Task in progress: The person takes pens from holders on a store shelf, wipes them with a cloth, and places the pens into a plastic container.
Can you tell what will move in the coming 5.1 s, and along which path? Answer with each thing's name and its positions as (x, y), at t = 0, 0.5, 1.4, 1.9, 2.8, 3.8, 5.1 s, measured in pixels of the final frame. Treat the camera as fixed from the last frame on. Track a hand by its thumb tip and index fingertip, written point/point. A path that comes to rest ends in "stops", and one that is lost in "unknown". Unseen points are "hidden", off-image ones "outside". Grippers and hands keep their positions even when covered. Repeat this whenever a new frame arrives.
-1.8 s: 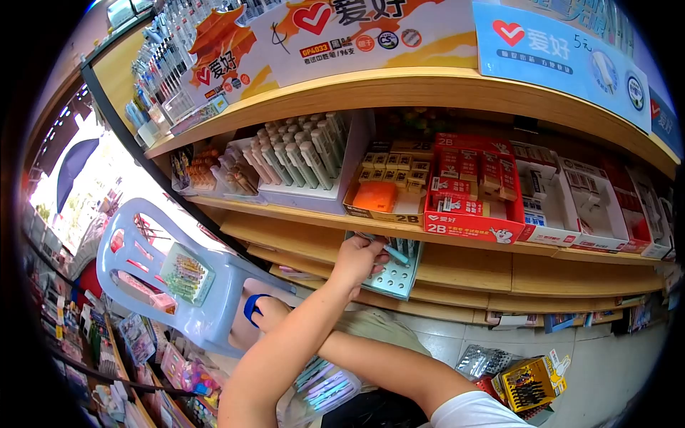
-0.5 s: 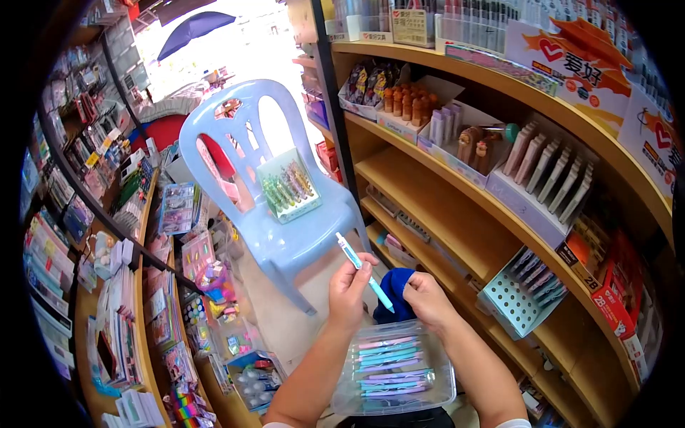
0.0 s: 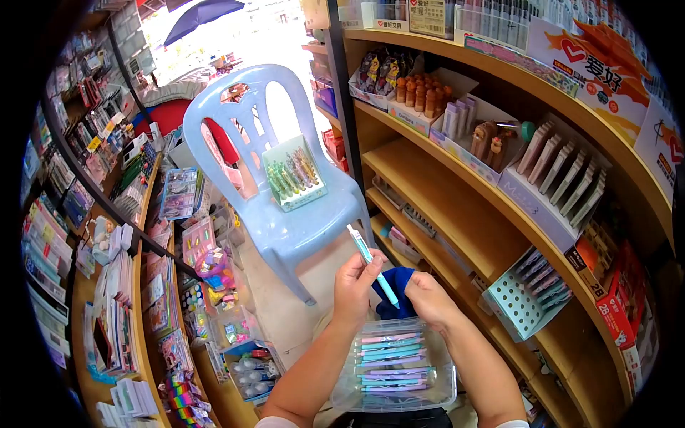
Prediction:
light blue pen with white clip: (374, 267) (375, 271) (427, 248) (426, 276) (416, 276) (378, 264) (374, 265)
dark blue cloth: (395, 290) (391, 297) (416, 282) (436, 273) (436, 277) (412, 284) (393, 294)
left hand: (378, 259)/(383, 257) (359, 252)/(369, 248) (409, 285)/(402, 275) (418, 297)/(419, 285) (407, 285)/(415, 290) (376, 264)/(382, 263) (372, 262)/(371, 253)
right hand: (396, 283)/(388, 290) (386, 293)/(383, 302) (415, 268)/(413, 264) (439, 259)/(442, 251) (441, 257)/(436, 253) (418, 268)/(409, 278) (391, 286)/(385, 298)

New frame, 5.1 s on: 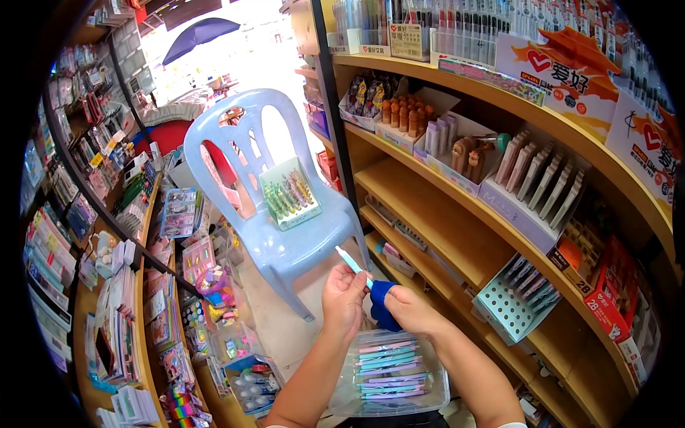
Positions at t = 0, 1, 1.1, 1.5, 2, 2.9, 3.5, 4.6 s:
light blue pen with white clip: (362, 275) (360, 277) (361, 276) (362, 278) (360, 278) (349, 274) (346, 274) (351, 277)
left hand: (360, 272)/(359, 265) (363, 272)/(360, 264) (361, 272)/(360, 264) (357, 272)/(358, 251) (355, 271)/(355, 252) (342, 269)/(342, 257) (341, 269)/(341, 261) (346, 270)/(346, 270)
right hand: (378, 294)/(374, 306) (375, 295)/(371, 306) (379, 294)/(373, 306) (395, 283)/(390, 293) (383, 287)/(378, 295) (385, 290)/(382, 302) (381, 291)/(377, 297) (387, 286)/(382, 286)

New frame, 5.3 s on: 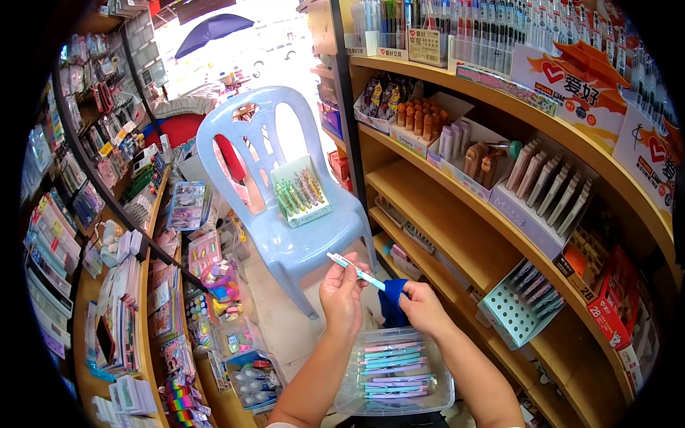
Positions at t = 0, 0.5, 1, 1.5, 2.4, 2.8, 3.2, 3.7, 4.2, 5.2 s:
light blue pen with white clip: (361, 274) (363, 274) (363, 278) (368, 275) (371, 279) stops
left hand: (353, 265)/(353, 259) (350, 265)/(352, 263) (353, 264)/(355, 266) (356, 265)/(362, 268) (372, 270)/(359, 270) (372, 272)/(375, 265) (377, 273)/(375, 266) (378, 273)/(377, 266) (372, 272)/(377, 257) (369, 272)/(372, 250)
right hand: (390, 293)/(386, 300) (393, 292)/(392, 297) (398, 289)/(395, 292) (397, 289)/(395, 294) (390, 298)/(389, 300) (399, 289)/(392, 299) (396, 289)/(390, 299) (397, 288)/(391, 298) (410, 280)/(404, 289) (394, 292)/(388, 297)

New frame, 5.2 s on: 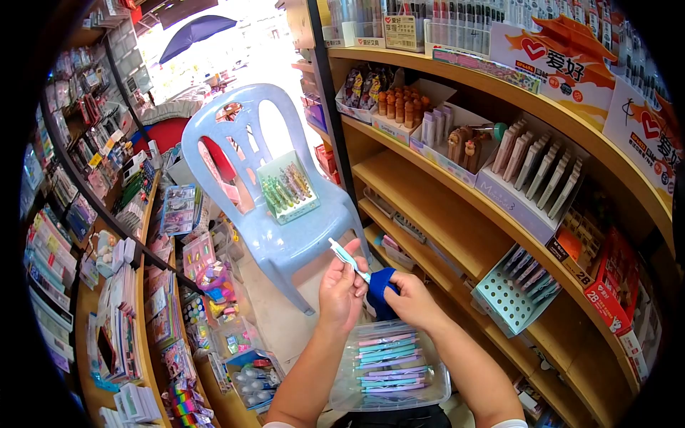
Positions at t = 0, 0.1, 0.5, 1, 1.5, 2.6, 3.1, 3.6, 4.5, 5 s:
light blue pen with white clip: (360, 271) (360, 271) (361, 275) (358, 275) (361, 280) (377, 283) (370, 281) stops
left hand: (352, 265)/(355, 242) (354, 266)/(356, 242) (351, 268)/(356, 240) (348, 266)/(355, 238) (352, 271)/(361, 239) (370, 272)/(377, 248) (363, 270)/(372, 247) (356, 269)/(369, 245) (361, 267)/(376, 250) (363, 267)/(376, 250)
right hand: (380, 284)/(374, 289) (384, 281)/(379, 289) (393, 275)/(386, 282) (388, 281)/(381, 285) (393, 278)/(386, 283) (393, 279)/(388, 280) (385, 287)/(383, 288) (383, 297)/(380, 299) (384, 288)/(382, 293) (380, 303)/(381, 307)

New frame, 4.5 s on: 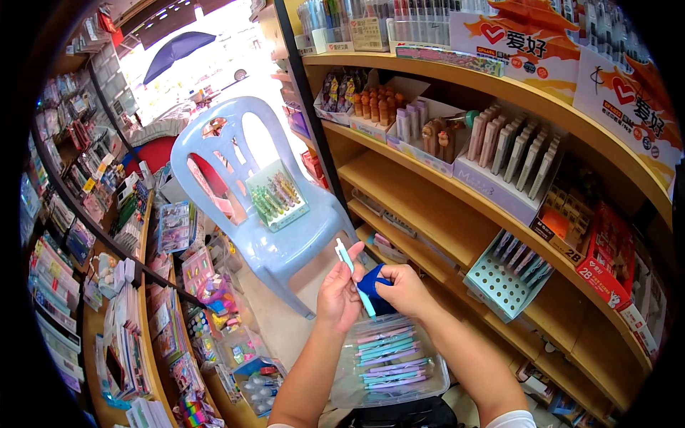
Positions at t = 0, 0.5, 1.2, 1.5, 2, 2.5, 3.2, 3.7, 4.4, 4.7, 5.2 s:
light blue pen with white clip: (355, 278) (354, 278) (356, 279) (351, 278) (347, 274) (351, 272) (350, 271) (334, 272) (334, 273) (344, 282) hidden
dark blue cloth: (374, 288) (369, 294) (373, 288) (386, 281) (376, 281) (370, 293) (370, 290) (377, 286) (376, 286) (377, 283) (377, 275)
left hand: (345, 263)/(359, 246) (346, 263)/(358, 246) (347, 263)/(358, 248) (341, 262)/(353, 247) (336, 258)/(342, 244) (345, 264)/(343, 255) (342, 263)/(346, 253) (320, 261)/(325, 241) (320, 260)/(325, 244) (338, 275)/(350, 256) (397, 363)/(406, 352)
right hand: (370, 282)/(369, 287) (367, 297)/(369, 301) (369, 287)/(370, 291) (389, 258)/(383, 266) (369, 273)/(359, 282) (367, 285)/(365, 298) (369, 283)/(367, 296) (374, 272)/(374, 286) (374, 272)/(370, 285) (374, 272)/(372, 285) (377, 268)/(376, 283)

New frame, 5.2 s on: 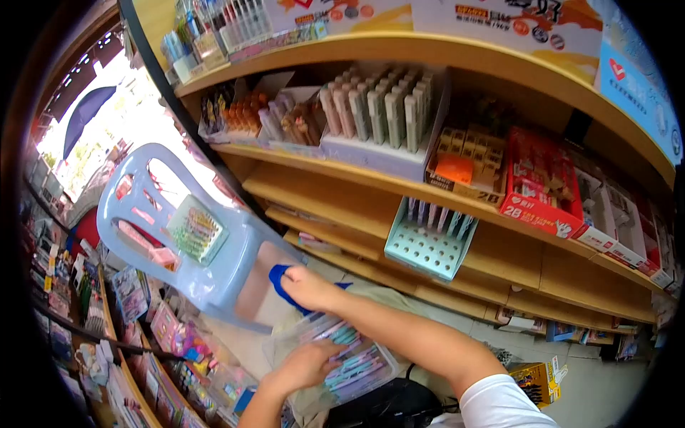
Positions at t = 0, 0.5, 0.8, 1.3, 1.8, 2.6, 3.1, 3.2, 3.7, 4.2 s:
dark blue cloth: (281, 282) (278, 276) (279, 280) (286, 278) (285, 279) (284, 285) (280, 290) (278, 290) stops
mint perforated pen holder: (430, 238) (430, 238) (435, 240) (431, 243) (450, 239) (461, 237) (459, 233) (456, 236) (457, 246) (457, 246)
left hand: (337, 361)/(343, 348) (351, 273)/(354, 265) (408, 233)/(404, 219) (416, 206)/(408, 191) (426, 215)/(418, 205) (443, 228)/(439, 217) (429, 231)/(433, 221) (418, 230)/(424, 222) (426, 239)/(427, 224) (431, 239)/(431, 230)
right hand: (278, 277)/(286, 290) (313, 270)/(322, 268) (279, 284)/(291, 289) (289, 285)/(301, 289) (288, 291)/(298, 293) (290, 295)/(300, 300) (287, 301)/(299, 304) (284, 303)/(295, 305) (286, 311)/(299, 312) (289, 303)/(301, 307)

